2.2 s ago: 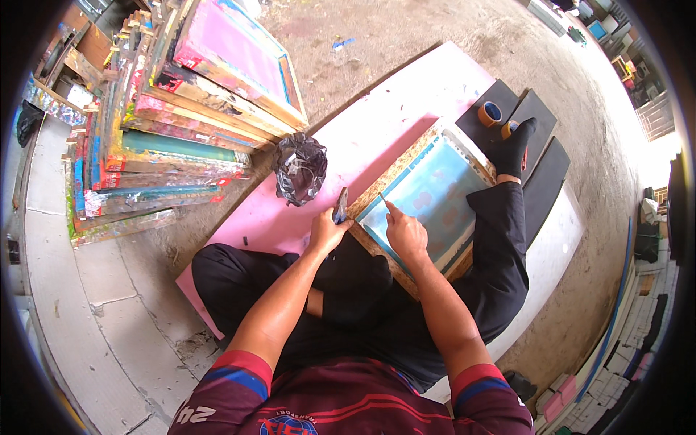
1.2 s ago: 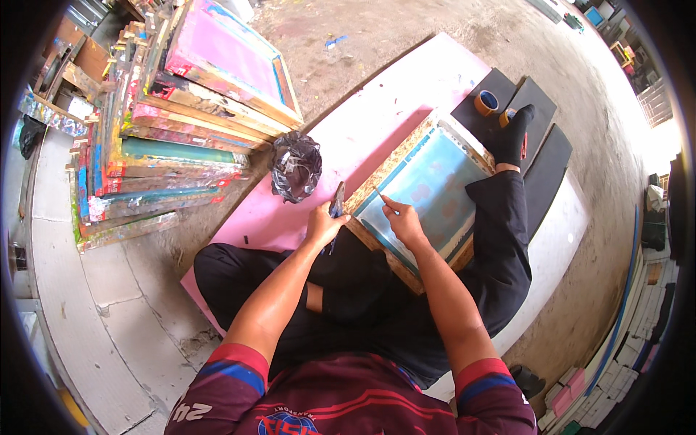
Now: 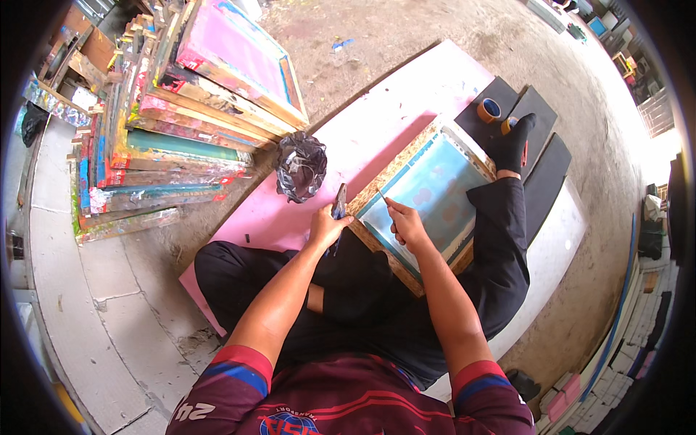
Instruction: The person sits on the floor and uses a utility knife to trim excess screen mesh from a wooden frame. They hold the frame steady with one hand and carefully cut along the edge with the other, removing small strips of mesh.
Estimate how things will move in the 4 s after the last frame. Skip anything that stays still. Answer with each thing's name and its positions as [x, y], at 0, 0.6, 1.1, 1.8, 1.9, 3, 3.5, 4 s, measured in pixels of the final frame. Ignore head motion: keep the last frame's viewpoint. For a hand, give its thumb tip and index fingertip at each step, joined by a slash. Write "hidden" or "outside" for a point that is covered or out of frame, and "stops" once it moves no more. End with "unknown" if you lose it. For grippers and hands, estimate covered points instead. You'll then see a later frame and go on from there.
thin metal blade tool: [388, 203] [374, 206] [371, 206] [376, 214] [379, 216] [377, 212] [375, 212] [377, 207]
right hand: [391, 210]/[389, 202] [381, 223]/[379, 210] [377, 222]/[376, 209] [378, 221]/[378, 210] [379, 219]/[377, 210] [379, 223]/[378, 213] [378, 217]/[375, 207] [381, 218]/[380, 206]

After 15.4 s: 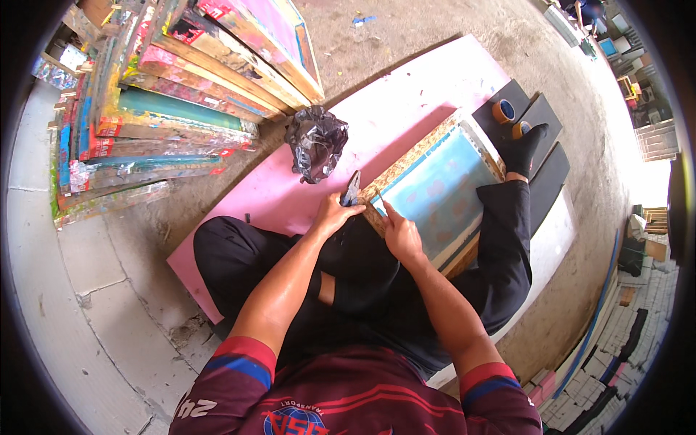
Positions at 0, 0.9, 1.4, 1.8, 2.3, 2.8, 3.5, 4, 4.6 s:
right hand: [387, 218]/[386, 205] [387, 210]/[384, 199] [393, 211]/[393, 198] [391, 215]/[391, 202] [388, 217]/[390, 200] [387, 208]/[384, 199] [393, 203]/[382, 200] [390, 216]/[388, 203] [386, 217]/[388, 204]

